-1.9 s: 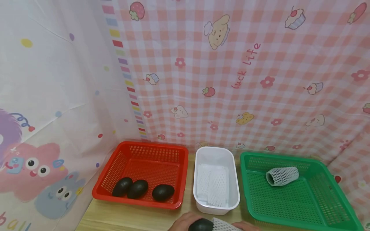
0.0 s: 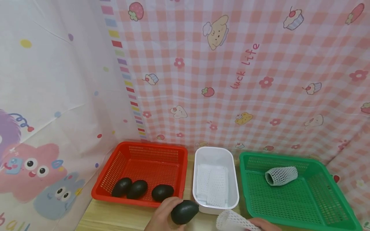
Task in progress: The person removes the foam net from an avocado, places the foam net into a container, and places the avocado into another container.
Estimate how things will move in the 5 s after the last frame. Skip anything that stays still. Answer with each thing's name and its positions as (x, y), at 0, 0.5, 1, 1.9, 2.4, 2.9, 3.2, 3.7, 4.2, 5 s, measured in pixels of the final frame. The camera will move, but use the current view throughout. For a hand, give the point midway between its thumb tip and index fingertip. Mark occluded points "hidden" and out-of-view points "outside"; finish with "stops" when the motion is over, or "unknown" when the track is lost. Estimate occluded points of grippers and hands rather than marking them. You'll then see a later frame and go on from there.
dark green avocado: (184, 212) (172, 197) (164, 187) (157, 171) stops
white foam net: (237, 218) (242, 214) (244, 203) (233, 183) (224, 178) (222, 175) (221, 172) (204, 174) stops
left hand: (186, 209) (173, 195) (165, 184) (160, 169) stops

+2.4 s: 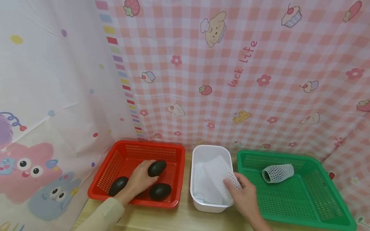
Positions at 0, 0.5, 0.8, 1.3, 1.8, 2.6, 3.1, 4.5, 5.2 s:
white foam net: (222, 176) (220, 173) (219, 170) (201, 173) stops
white foam net: (279, 173) (279, 173) (279, 173) (279, 173) (279, 173) (279, 173) (275, 171) (275, 175) (273, 167)
left hand: (158, 166) (159, 167) (159, 167) (159, 167) (159, 168) (158, 168) (157, 169) (157, 167) (151, 161)
right hand: (224, 173) (221, 171) (221, 168) (214, 170) (226, 166) (250, 160) (260, 168) (272, 174) (268, 167)

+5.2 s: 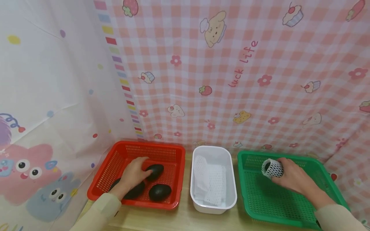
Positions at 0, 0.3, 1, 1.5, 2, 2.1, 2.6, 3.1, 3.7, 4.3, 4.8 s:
dark green avocado: (276, 169) (275, 169) (266, 180) (257, 189) (246, 204) (244, 207) (234, 221) (220, 226) (213, 226) (210, 227) (209, 228)
white foam net: (274, 169) (274, 169) (266, 181) (257, 189) (248, 204) (245, 208) (235, 221) (221, 225) (213, 225) stops
left hand: (151, 162) (151, 162) (159, 165) (165, 171) (173, 183) (175, 186) (184, 201) (191, 212) (199, 221) (201, 225) (203, 226)
right hand: (269, 168) (269, 167) (259, 177) (251, 186) (240, 199) (238, 203) (229, 215) (218, 222) (211, 221) (207, 222) (215, 223)

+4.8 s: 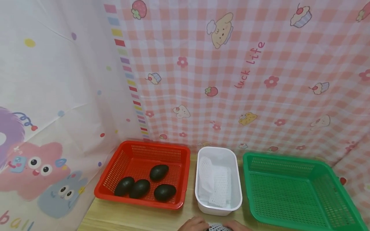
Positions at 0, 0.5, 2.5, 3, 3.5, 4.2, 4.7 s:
dark green avocado: (214, 229) (211, 229) (205, 227) (203, 225) (194, 214) (179, 192) (173, 180)
white foam net: (219, 228) (218, 226) hidden (233, 225) (236, 223) (246, 206) (251, 193)
left hand: (208, 227) (210, 225) (206, 222) (202, 219) (194, 210) (180, 189) (176, 178)

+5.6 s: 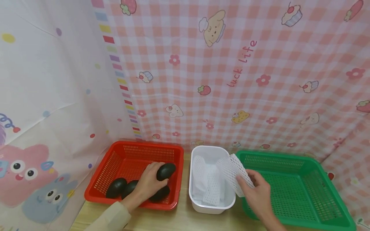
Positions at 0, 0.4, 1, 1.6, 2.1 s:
white foam net: (235, 174) (231, 173) (225, 169) (221, 166) (217, 169)
right hand: (236, 171) (232, 169) (228, 167) (225, 164) (221, 163)

